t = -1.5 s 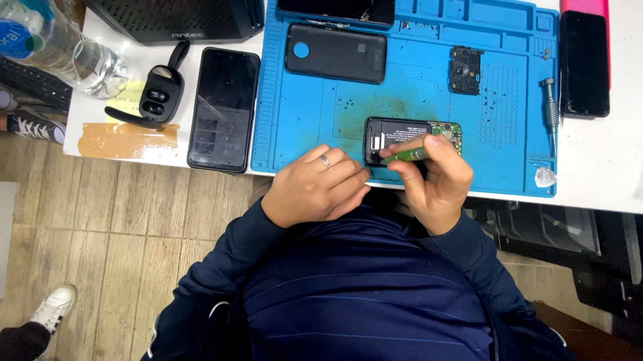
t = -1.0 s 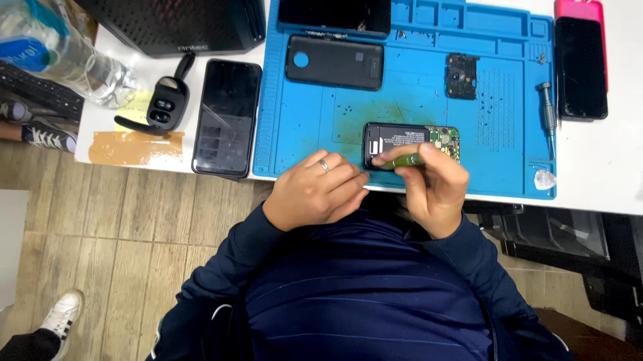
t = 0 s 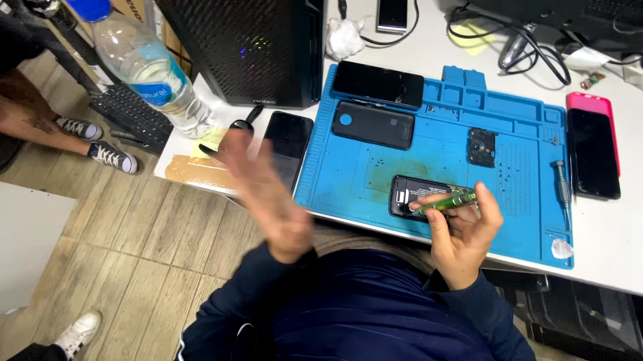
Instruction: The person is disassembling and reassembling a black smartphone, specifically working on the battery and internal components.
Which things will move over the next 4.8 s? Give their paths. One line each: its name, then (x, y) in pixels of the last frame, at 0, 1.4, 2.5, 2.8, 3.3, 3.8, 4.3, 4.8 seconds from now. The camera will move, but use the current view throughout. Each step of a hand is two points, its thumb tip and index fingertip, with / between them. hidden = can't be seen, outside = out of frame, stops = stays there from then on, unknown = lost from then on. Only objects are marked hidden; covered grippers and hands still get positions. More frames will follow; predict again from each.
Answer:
green precision screwdriver: (446, 203) (463, 198) (441, 157) (417, 128) (414, 129) (453, 172) (472, 194) (468, 194)
left hand: (306, 213)/(234, 158) (366, 206)/(364, 221) (379, 212)/(404, 214) (376, 214)/(395, 209) (377, 211)/(390, 212) (363, 203)/(370, 219) stops
right hand: (432, 210)/(478, 184) (452, 201)/(507, 179) (437, 163)/(469, 132) (413, 134)/(435, 104) (411, 135)/(431, 106) (451, 172)/(484, 157) (469, 195)/(508, 178) (466, 197)/(503, 176)

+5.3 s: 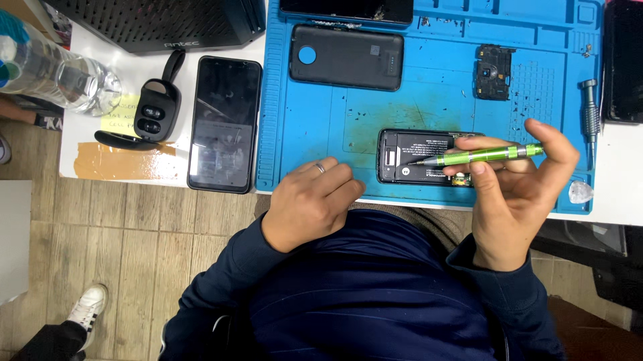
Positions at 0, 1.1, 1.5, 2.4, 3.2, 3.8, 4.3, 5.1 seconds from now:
green precision screwdriver: (479, 155) (535, 158) (533, 159) (534, 158) (535, 159) (535, 159) (537, 162) (537, 149)
opened black smartphone with battery: (432, 157) (432, 157) (432, 157) (431, 159) (430, 159) (430, 158) (429, 156) (412, 163)
left hand: (337, 178)/(349, 193) (329, 192)/(337, 205) (333, 189)/(339, 205) (407, 191)/(388, 130) (404, 186)/(389, 139) (403, 187)/(402, 145) (408, 189)/(408, 132) (387, 191)/(389, 137)
right hand: (475, 159)/(528, 129) (533, 159)/(593, 140) (535, 161)/(588, 137) (536, 161)/(587, 135) (538, 161)/(586, 135) (538, 162)/(586, 134) (538, 168)/(585, 138) (536, 152)/(583, 123)

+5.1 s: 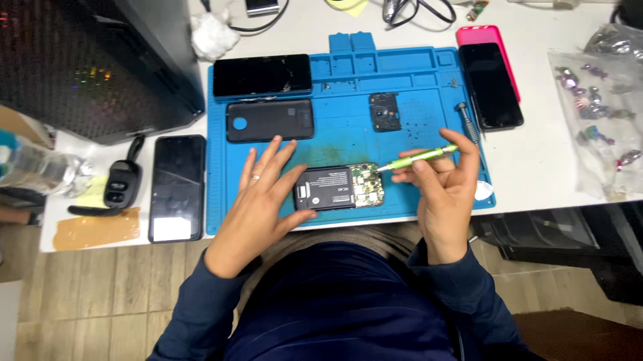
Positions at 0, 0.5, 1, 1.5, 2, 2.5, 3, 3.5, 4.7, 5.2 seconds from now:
green precision screwdriver: (418, 157) (411, 142) (386, 153) (386, 152) (417, 144) (440, 147) (441, 147) (441, 148) (460, 158) (463, 179)
black inner motherboard cover: (385, 111) (385, 111) (385, 111) (385, 111) (385, 111) (385, 111) (385, 111) (385, 111) (389, 88) (329, 122)
left hand: (317, 213)/(307, 169) (307, 213)/(294, 162) (321, 174)/(317, 177) (343, 176)/(338, 168) (281, 154)/(285, 146) (265, 151)/(275, 147) (260, 152)/(272, 146) (266, 154)/(277, 148) (382, 89)/(376, 96) (313, 135)/(308, 125)
right hand: (416, 159)/(442, 132) (408, 145)/(432, 118) (388, 155)/(412, 124) (387, 153)/(415, 123) (417, 143)/(449, 121) (439, 145)/(473, 126) (439, 144)/(474, 127) (440, 147)/(475, 128) (459, 157)/(498, 140) (451, 180)/(474, 134)

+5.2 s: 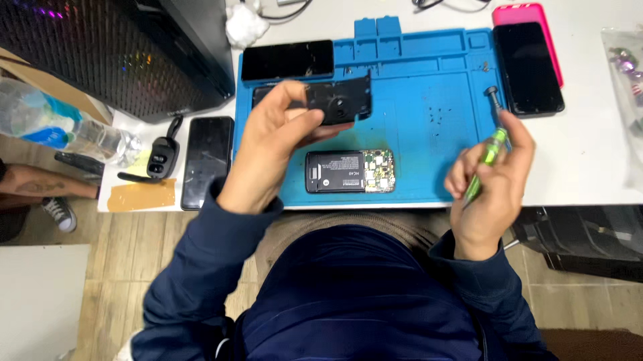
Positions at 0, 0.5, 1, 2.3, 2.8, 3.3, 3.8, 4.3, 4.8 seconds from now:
green precision screwdriver: (484, 165) (417, 201) (422, 182) (418, 175) (411, 179) (409, 176) (405, 175) (408, 199) (402, 207)
black inner motherboard cover: (340, 100) (373, 153) (382, 156) (373, 168) stops
left hand: (324, 113)/(321, 105) (363, 178)/(347, 173) (363, 190)/(357, 169) (363, 179)/(364, 157) (374, 190)/(368, 150) (375, 193)/(367, 150) (375, 194)/(367, 152) (370, 203)/(370, 176) (368, 198)/(370, 176)
right hand: (470, 167)/(498, 118) (373, 182)/(409, 149) (382, 183)/(394, 140) (388, 190)/(386, 153) (385, 194)/(386, 151) (382, 193)/(384, 152) (382, 193)/(387, 152) (386, 203)/(385, 174) (377, 210)/(385, 176)

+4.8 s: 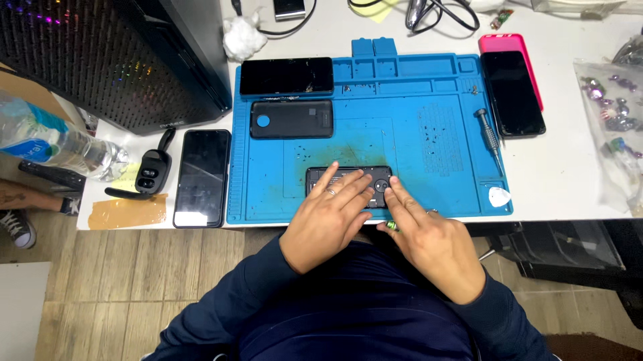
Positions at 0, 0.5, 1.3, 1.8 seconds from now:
green precision screwdriver: (404, 222) (404, 199) (402, 208) (401, 231)
left hand: (372, 213)/(373, 191) (382, 211)/(371, 191) (384, 212)/(373, 181) (382, 210)/(379, 171)
right hand: (380, 225)/(388, 192) (388, 208)/(379, 177) (391, 211)/(382, 180) (393, 229)/(383, 200)

